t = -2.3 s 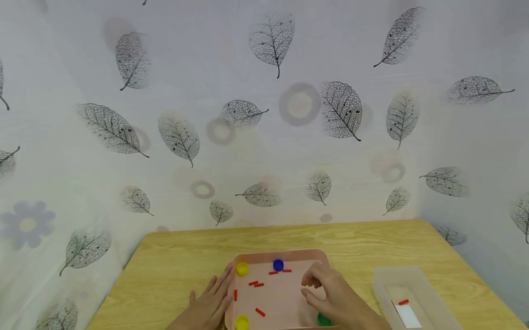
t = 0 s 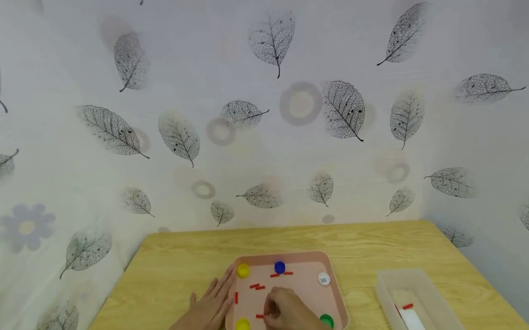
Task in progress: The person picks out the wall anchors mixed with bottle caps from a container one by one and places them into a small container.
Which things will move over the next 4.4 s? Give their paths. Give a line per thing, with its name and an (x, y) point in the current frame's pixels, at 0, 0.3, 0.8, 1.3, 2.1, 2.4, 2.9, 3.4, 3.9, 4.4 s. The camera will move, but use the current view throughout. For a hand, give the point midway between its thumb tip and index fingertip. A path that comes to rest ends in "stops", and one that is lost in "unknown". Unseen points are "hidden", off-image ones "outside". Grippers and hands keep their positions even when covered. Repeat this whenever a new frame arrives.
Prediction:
red wall anchor: (260, 316) (261, 317) (260, 313) (266, 302) (280, 287) (290, 287) (312, 285) (336, 284) (365, 287) (385, 290)
right hand: (263, 320) (263, 319) (263, 316) (271, 307) (286, 292) (295, 292) (317, 289) (340, 290) (372, 295) (394, 299)

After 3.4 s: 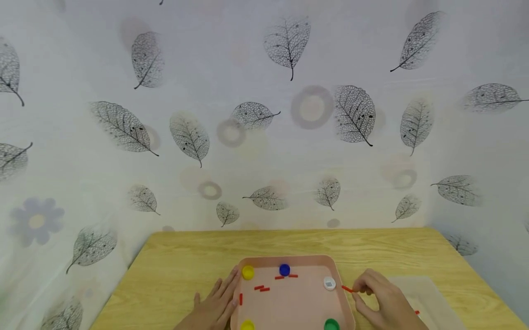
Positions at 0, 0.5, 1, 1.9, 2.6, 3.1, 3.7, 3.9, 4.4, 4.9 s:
red wall anchor: (347, 289) (376, 292) (396, 296) (424, 305) (419, 307) (417, 309) (410, 318) stops
right hand: (352, 295) (383, 301) (405, 305) (432, 315) (426, 316) (423, 318) (422, 319) (422, 319) (415, 314) (389, 303)

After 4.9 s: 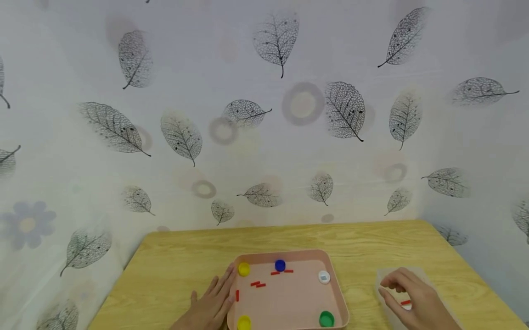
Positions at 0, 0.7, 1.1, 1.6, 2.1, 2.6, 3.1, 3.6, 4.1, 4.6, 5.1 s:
red wall anchor: (288, 271) (288, 271) (288, 271) (288, 271) (288, 271) (289, 270) (288, 270) (288, 270) (289, 268) (291, 269) (308, 274)
right hand: (381, 293) (336, 275) (319, 276) (299, 280) (291, 273) (293, 271) (292, 271) (292, 274) (292, 271) (295, 274) (314, 279)

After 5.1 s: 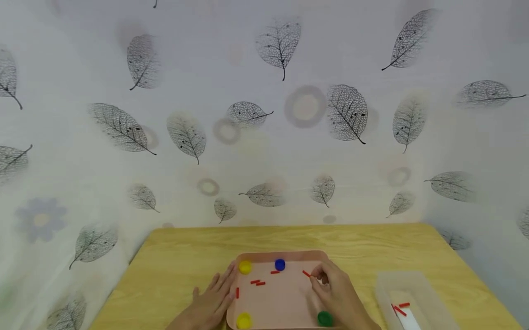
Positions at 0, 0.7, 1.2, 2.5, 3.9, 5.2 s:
red wall anchor: (307, 274) (352, 280) (383, 281) (401, 292) hidden (393, 305)
right hand: (313, 280) (357, 286) (389, 290) (408, 299) (361, 283) (292, 270)

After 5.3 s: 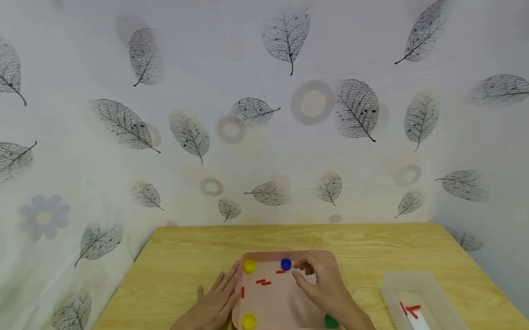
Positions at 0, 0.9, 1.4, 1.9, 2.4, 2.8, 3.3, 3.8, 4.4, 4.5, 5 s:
red wall anchor: (266, 283) (266, 283) (265, 284) (265, 284) (266, 284) (269, 283) (276, 285) (291, 289) (323, 288) (330, 287) (362, 279)
right hand: (293, 272) (269, 281) (268, 284) (268, 288) (269, 287) (274, 285) (283, 290) (299, 294) (330, 295) (337, 295) (369, 287)

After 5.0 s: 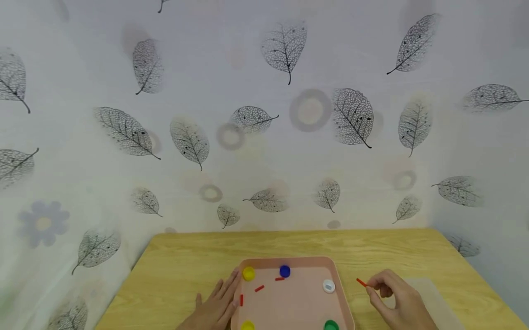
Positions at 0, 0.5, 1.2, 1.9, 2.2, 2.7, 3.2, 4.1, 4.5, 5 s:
red wall anchor: (361, 282) (382, 276) (395, 281) (395, 286) hidden hidden hidden hidden hidden hidden
right hand: (368, 290) (389, 284) (401, 287) (401, 292) (401, 291) (392, 287) (369, 286) (313, 293) (293, 291) (269, 294)

